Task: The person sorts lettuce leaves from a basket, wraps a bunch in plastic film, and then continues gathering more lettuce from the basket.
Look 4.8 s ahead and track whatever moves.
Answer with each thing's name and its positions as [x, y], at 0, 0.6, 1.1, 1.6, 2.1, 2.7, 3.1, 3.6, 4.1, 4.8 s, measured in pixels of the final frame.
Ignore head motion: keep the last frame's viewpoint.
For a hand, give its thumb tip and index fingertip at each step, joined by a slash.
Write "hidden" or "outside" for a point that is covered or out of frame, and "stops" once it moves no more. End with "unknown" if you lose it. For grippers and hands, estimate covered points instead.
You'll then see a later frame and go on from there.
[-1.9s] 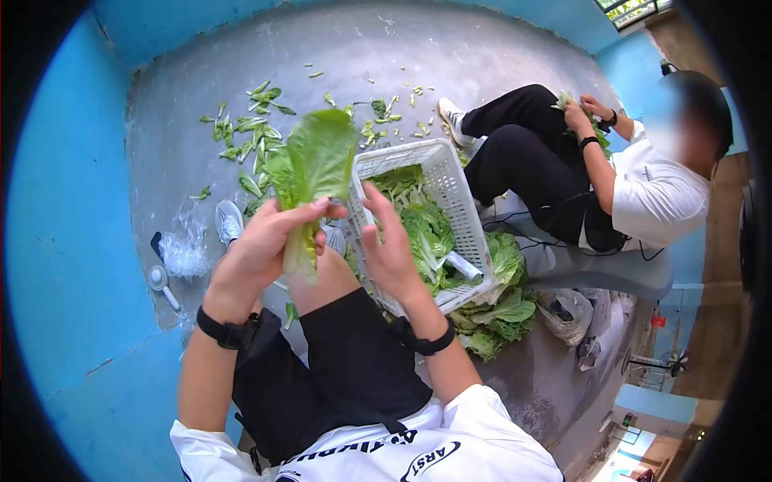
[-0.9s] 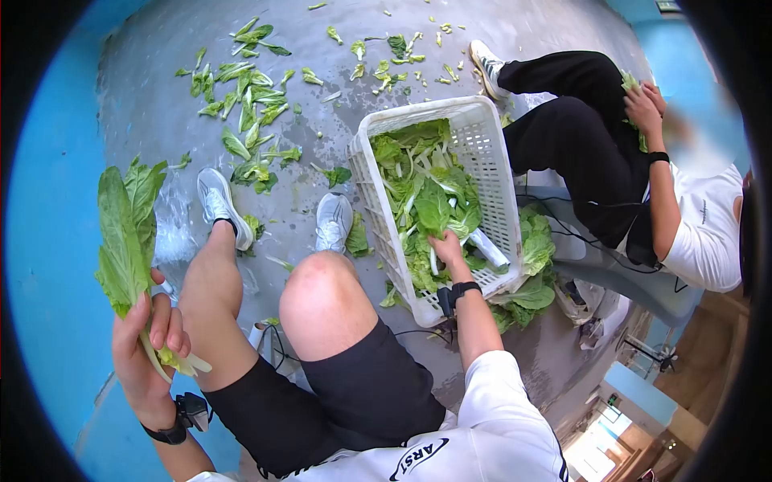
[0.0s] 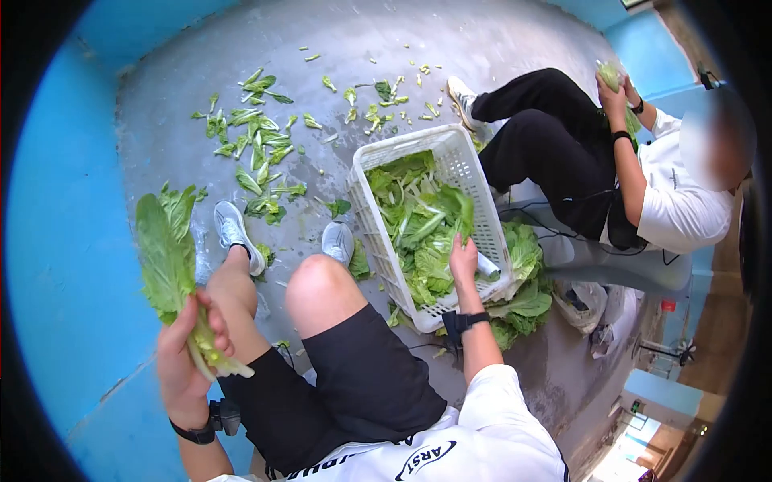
bunch of lettuce leaves: [171, 268] [297, 166] [186, 194] [108, 241] [118, 228] [118, 226] [117, 226] [115, 227] [119, 224] [112, 233]
broad lettuce leaf: [461, 214] [343, 106] hidden hidden hidden hidden hidden hidden hidden hidden
dark green lettuce leaf: hidden hidden hidden hidden hidden hidden [445, 208] [399, 202] [406, 202] [461, 242]
left hand: [185, 294]/[205, 290] [345, 191]/[350, 180] [202, 210]/[210, 218] [116, 267]/[126, 267] [124, 254]/[135, 241] [123, 253]/[133, 240] unknown
right hand: [457, 232]/[463, 239] [359, 200]/[350, 170] [425, 220]/[431, 216] [420, 231]/[427, 237] [432, 206]/[436, 198] [416, 225]/[428, 233] [444, 228]/[450, 229] [397, 221]/[426, 215] [409, 219]/[420, 215] [455, 257]/[466, 247]

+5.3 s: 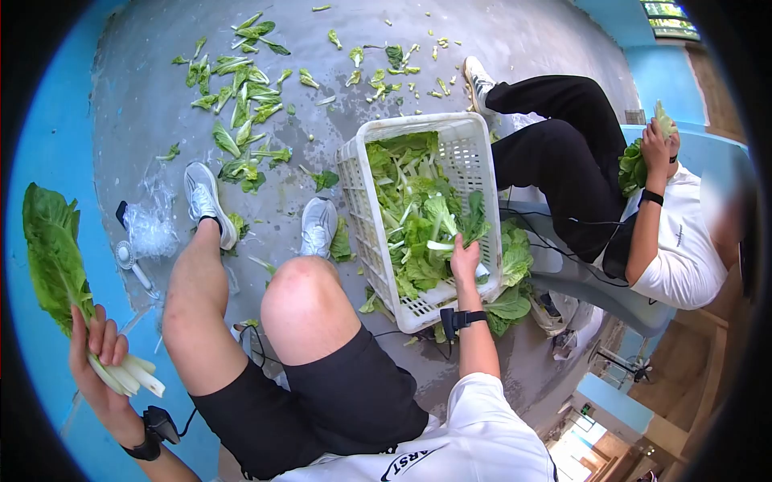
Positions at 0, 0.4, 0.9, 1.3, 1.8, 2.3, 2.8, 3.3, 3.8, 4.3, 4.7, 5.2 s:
bunch of lettuce leaves: [60, 271] [84, 273] [213, 340] [178, 357] [209, 358] [222, 374] [272, 402] [42, 272] [94, 194] [189, 289] [308, 262] [355, 273]
dark green lettuce leaf: [472, 222] [486, 222] [443, 329] [452, 371] [374, 363] hidden hidden hidden hidden hidden hidden hidden
white-stemmed lettuce leaf: hidden hidden hidden hidden hidden hidden hidden hidden [423, 211] [498, 238] [486, 264] [440, 236]
left hand: [74, 312]/[84, 321] [95, 312]/[112, 309] [367, 386]/[361, 346] [291, 395]/[313, 376] [303, 426]/[347, 355] [326, 438]/[325, 376] [379, 445]/[380, 404] [67, 294]/[101, 308] [103, 228]/[136, 280] [251, 312]/[269, 304] [401, 306]/[402, 293] [447, 349]/[442, 299]
right hand: [463, 234]/[467, 237] [485, 230]/[479, 227] [420, 387]/[385, 349] [509, 388]/[431, 372] [371, 403]/[384, 336] [389, 426]/[371, 335] [418, 430]/[389, 347] [431, 209]/[437, 206] [418, 219]/[426, 215] [490, 237]/[488, 239] [551, 346]/[498, 292] [436, 344]/[460, 316]

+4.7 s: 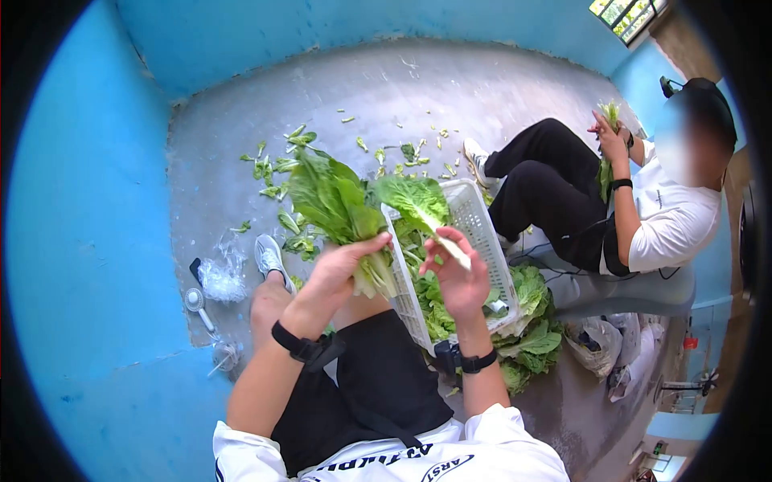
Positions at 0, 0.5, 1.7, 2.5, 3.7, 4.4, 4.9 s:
bunch of lettuce leaves: [340, 211] [356, 203] [237, 181] [228, 192] [239, 202] [273, 215] [335, 192]
white-stemmed lettuce leaf: [417, 205] [389, 191] hidden hidden hidden hidden hidden
small pale lettuce leaf: hidden hidden hidden hidden [442, 266] [447, 262] [389, 229]
left hand: [383, 234]/[386, 234] [398, 233]/[400, 225] [239, 195]/[249, 200] [225, 208]/[232, 211] [239, 224]/[248, 228] [271, 232]/[283, 241] [361, 222]/[369, 225]
right hand: [483, 251]/[441, 231] [407, 259]/[414, 238] [426, 253]/[436, 240] [411, 285]/[412, 274] [449, 275]/[454, 272] [448, 267]/[457, 261] [400, 273]/[381, 263]

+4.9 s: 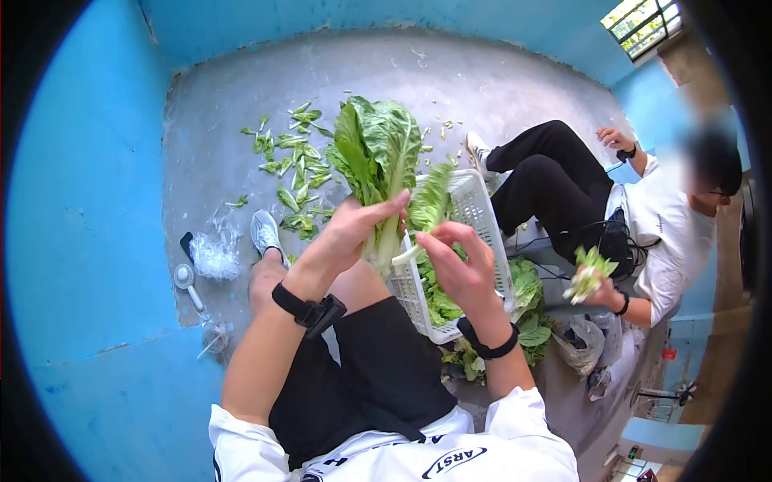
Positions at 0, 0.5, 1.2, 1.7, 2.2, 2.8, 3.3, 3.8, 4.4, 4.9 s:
bunch of lettuce leaves: [376, 163] [349, 161] [258, 157] [244, 185] [249, 187] [254, 187] [240, 200] [248, 199] [253, 196] [264, 196]
small pale lettuce leaf: [429, 205] [402, 183] hidden hidden hidden hidden hidden hidden hidden hidden
left hand: [404, 196]/[406, 201] [403, 202]/[401, 193] [273, 198]/[279, 205] [263, 226]/[261, 221] [266, 227]/[263, 224] [274, 230]/[270, 225] [257, 245]/[255, 242] [264, 242]/[260, 239] [271, 241]/[268, 241] [282, 240]/[281, 239]
right hand: [435, 251]/[422, 238] [395, 243]/[407, 224] [450, 269]/[453, 269] [407, 271]/[413, 242] [416, 269]/[412, 259] [452, 281]/[451, 267] [439, 317]/[444, 303] [443, 292]/[446, 284] [428, 295]/[442, 292] [433, 275]/[442, 273]

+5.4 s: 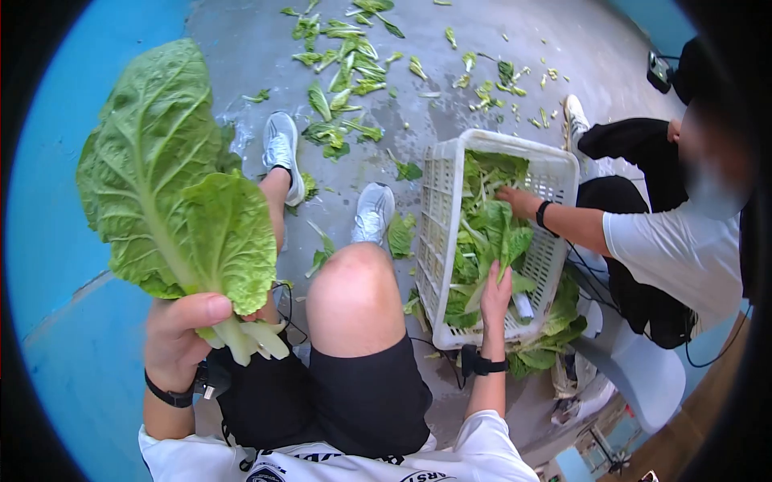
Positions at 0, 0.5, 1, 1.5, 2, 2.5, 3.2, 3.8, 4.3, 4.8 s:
bunch of lettuce leaves: [179, 199] [165, 190] [166, 184] [244, 192] [205, 233] [368, 358] [456, 327] [222, 268] [201, 390] [478, 382]
long lettuce leaves: [502, 239] [496, 222] [496, 209] [454, 140] hidden hidden hidden hidden hidden hidden
left hand: [215, 300]/[237, 258] [205, 272]/[231, 248] [209, 270]/[237, 247] [336, 295]/[356, 234] [305, 378]/[330, 313] [389, 404]/[388, 376] [403, 392]/[429, 364] [390, 403]/[419, 370] [400, 448]/[444, 408] [385, 428]/[413, 387]
right hand: [495, 264]/[497, 264] [494, 246]/[482, 250] [486, 238]/[478, 231] [397, 286]/[424, 244] [352, 374]/[343, 342] [280, 444]/[328, 369] [347, 393]/[389, 342] outside/[455, 380] outside/[466, 428] [320, 445]/[348, 383]

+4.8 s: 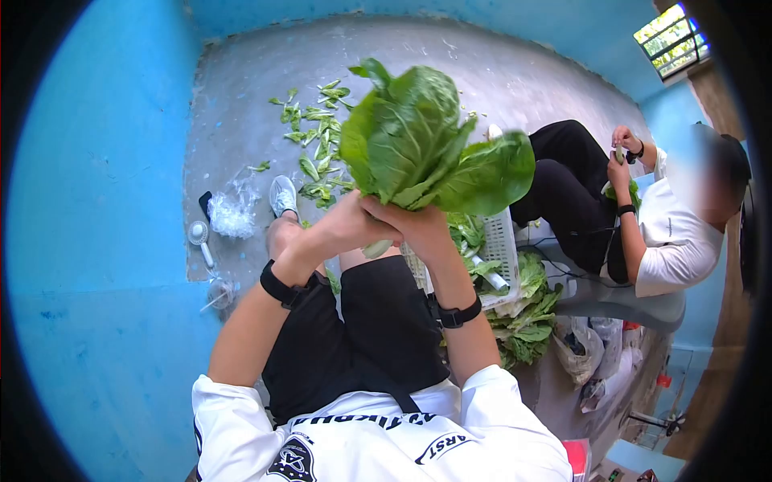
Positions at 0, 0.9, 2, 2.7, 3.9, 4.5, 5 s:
bunch of lettuce leaves: [416, 151] [492, 188] [462, 163] [503, 239] [488, 251] [411, 219] [409, 212]
clear plastic film: hidden hidden [193, 203] [349, 257] [389, 300] [367, 303] [399, 290]
left hand: [400, 238]/[406, 208] [213, 195]/[214, 197] [199, 196]/[187, 191] [364, 247]/[361, 236] [360, 282]/[353, 271] [347, 297]/[348, 296] [407, 303]/[408, 291]
right hand: [370, 205]/[376, 189] [445, 222]/[449, 209] [415, 207]/[424, 192] [441, 271]/[450, 248] [449, 292]/[450, 269] [392, 253]/[405, 235] [383, 245]/[398, 223]

